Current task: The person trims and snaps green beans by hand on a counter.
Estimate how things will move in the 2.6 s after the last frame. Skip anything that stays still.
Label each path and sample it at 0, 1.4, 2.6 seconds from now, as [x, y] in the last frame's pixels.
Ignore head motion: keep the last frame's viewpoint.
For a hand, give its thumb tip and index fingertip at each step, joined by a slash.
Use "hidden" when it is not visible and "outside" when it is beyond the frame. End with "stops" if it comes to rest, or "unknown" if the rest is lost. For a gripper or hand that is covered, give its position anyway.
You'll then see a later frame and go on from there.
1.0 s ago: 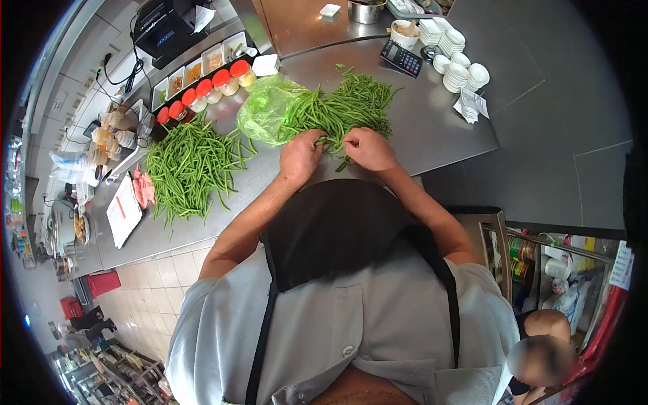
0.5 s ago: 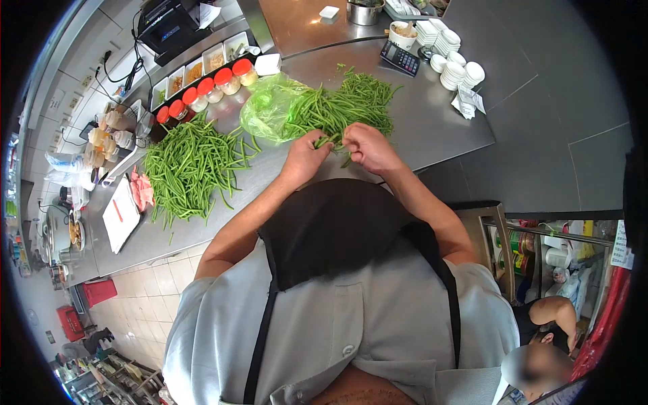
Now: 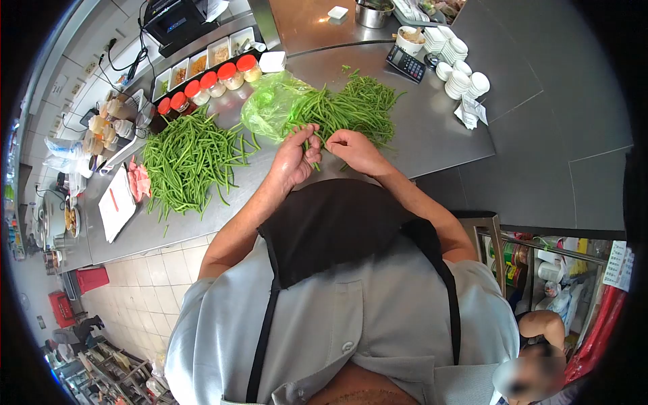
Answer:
small bunch of green beans: [313, 148] [341, 147] [340, 147]
left hand: [309, 127]/[315, 127] [338, 147]/[338, 141] [337, 142]/[336, 145]
right hand: [329, 146]/[328, 146] [351, 148]/[351, 143] [346, 162]/[349, 160]

